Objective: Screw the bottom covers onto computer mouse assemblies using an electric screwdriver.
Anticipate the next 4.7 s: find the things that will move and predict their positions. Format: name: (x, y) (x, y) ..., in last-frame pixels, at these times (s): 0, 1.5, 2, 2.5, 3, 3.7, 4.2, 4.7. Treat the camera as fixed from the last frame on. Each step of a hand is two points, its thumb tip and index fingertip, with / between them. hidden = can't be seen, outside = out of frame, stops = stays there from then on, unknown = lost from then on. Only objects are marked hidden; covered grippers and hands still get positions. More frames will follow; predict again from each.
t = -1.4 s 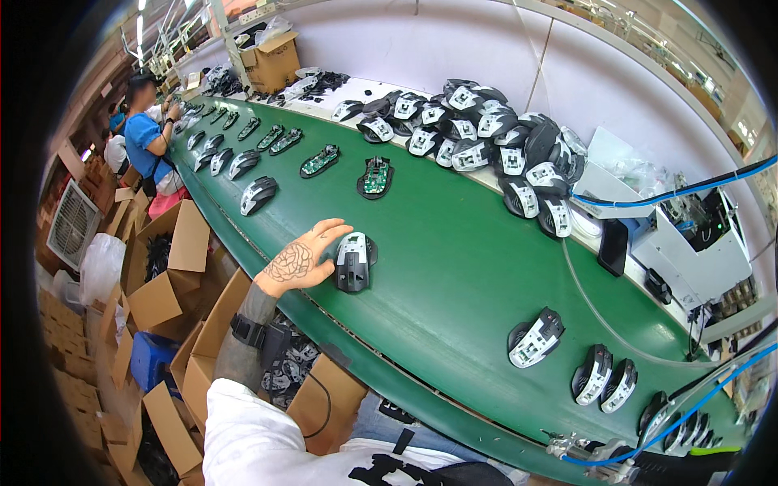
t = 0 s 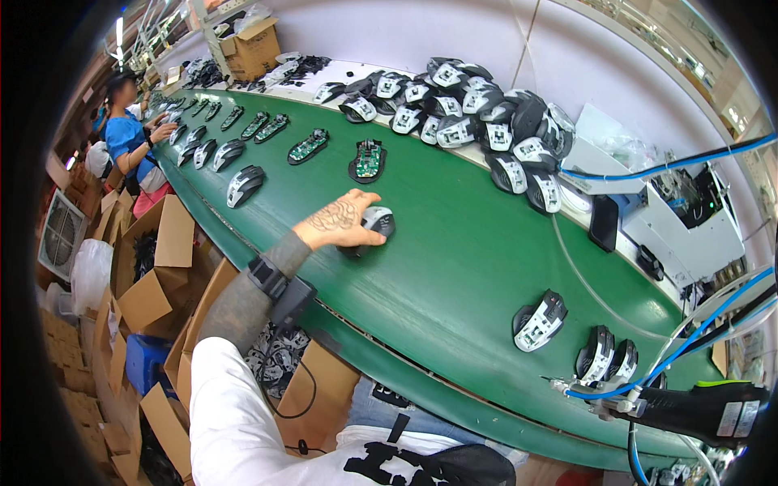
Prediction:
black and silver computer mouse: (372, 226) (364, 232) (369, 236) (379, 217) (371, 210) (376, 178) (386, 158) hidden
left hand: (378, 241)/(377, 199) (341, 244)/(374, 212) (350, 253)/(372, 216) (378, 207)/(364, 186) (377, 222)/(371, 184) (388, 177)/(370, 146) (398, 166)/(385, 136) (396, 162)/(387, 140)
right hand: (570, 479)/(587, 455) outside/(600, 469) outside/(555, 470) (533, 483)/(543, 462) (526, 482)/(533, 464) outside/(522, 472) outside (513, 470)/(517, 464)

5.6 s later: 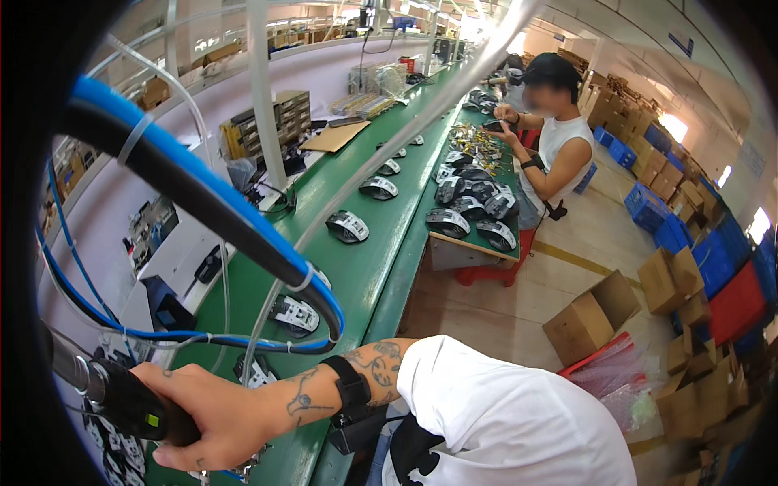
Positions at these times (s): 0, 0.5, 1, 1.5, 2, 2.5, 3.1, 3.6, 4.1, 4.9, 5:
black and silver computer mouse: hidden hidden outside outside outside outside (173, 474) (198, 441) (213, 448) (197, 460) (196, 460)
black electric screwdriver with green trigger: (148, 411) (159, 345) (149, 324) (184, 334) (191, 314) (185, 322) (169, 313) (134, 335) (134, 348) (186, 303) (182, 308)
right hand: (178, 455)/(127, 378) (163, 388)/(147, 335) (159, 384)/(147, 346) (163, 354)/(139, 300) (170, 332)/(153, 282) (165, 343)/(151, 290) (146, 342)/(144, 333) (123, 365)/(127, 337) (121, 384)/(110, 335) (162, 281)/(137, 276) (158, 285)/(134, 282)

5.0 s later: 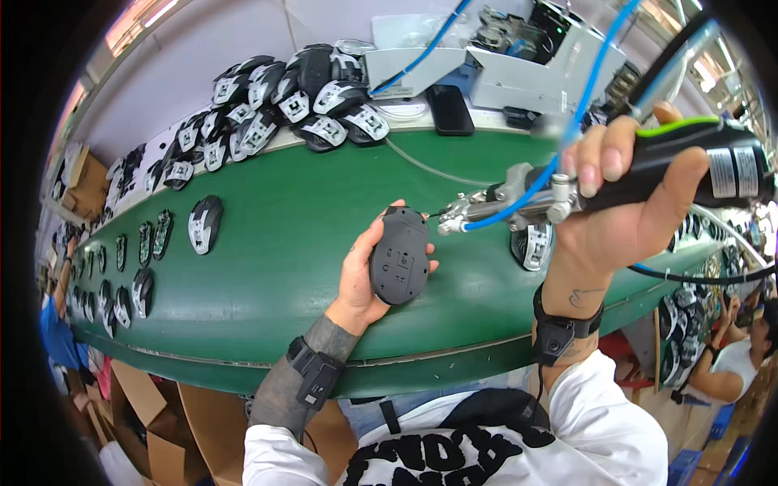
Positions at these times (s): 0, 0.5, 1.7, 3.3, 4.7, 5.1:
black and silver computer mouse: (400, 255) (410, 248) (405, 257) (379, 235) (387, 236) (451, 243)
black and silver computer mouse: (204, 225) (204, 225) (204, 225) (204, 225) (204, 225) (227, 201)
black electric screwdriver with green trigger: (638, 170) (643, 167) (639, 177) (619, 235) (649, 214) (543, 87)
left hand: (379, 222)/(408, 206) (379, 214)/(411, 198) (393, 220)/(427, 210) (379, 196)/(385, 181) (378, 210)/(384, 191) (235, 196)/(208, 181)
right hand: (712, 175)/(657, 100) (712, 175)/(658, 98) (719, 183)/(676, 101) (697, 236)/(685, 204) (628, 254)/(629, 154) (502, 141)/(525, 29)

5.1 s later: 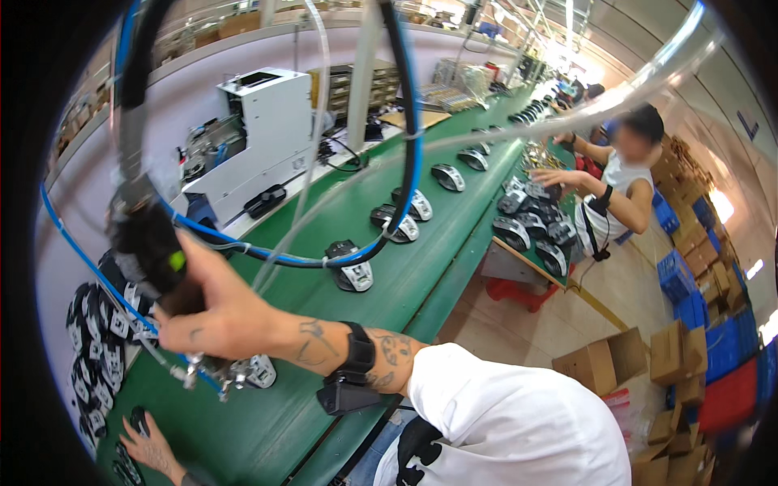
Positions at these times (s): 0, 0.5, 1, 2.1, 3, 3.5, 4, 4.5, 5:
black and silver computer mouse: (140, 424) (177, 412) hidden (227, 405) (234, 409) (199, 428) (199, 428) (195, 411) (224, 385)
black electric screwdriver with green trigger: (170, 273) (192, 249) (241, 261) (233, 279) (236, 290) (237, 281) (244, 305) (225, 269) (244, 241)
left hand: (141, 416)/(120, 417) (164, 403)/(155, 384) unknown
right hand: (171, 338)/(143, 242) (149, 287)/(166, 260) (268, 214)/(198, 209) (259, 235)/(192, 236) (272, 268)/(199, 240) (275, 230)/(199, 205) (302, 222)/(223, 224) (241, 220)/(189, 210) (287, 181)/(204, 180)

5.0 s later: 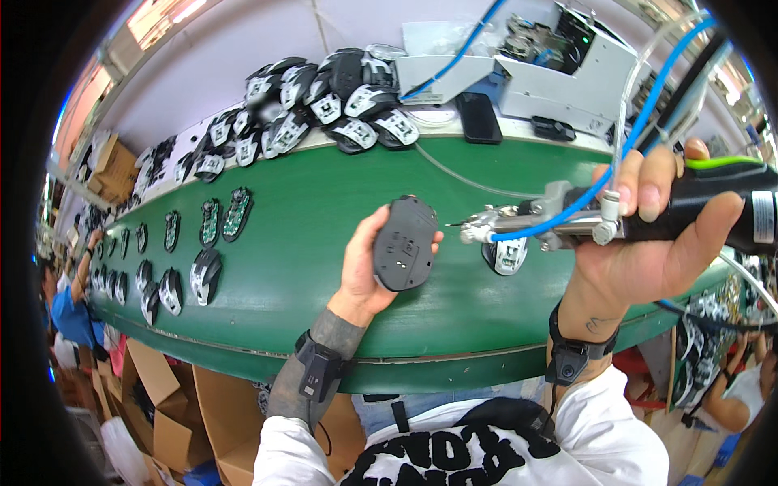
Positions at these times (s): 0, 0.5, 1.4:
black and silver computer mouse: (405, 244) (418, 265) (392, 232)
black electric screwdriver with green trigger: (666, 207) (654, 216) (626, 248)
left hand: (388, 208)/(418, 201) (397, 225)/(437, 216) (359, 206)/(377, 184)
right hand: (731, 220)/(686, 135) (731, 238)/(683, 136) (728, 292)/(662, 151)

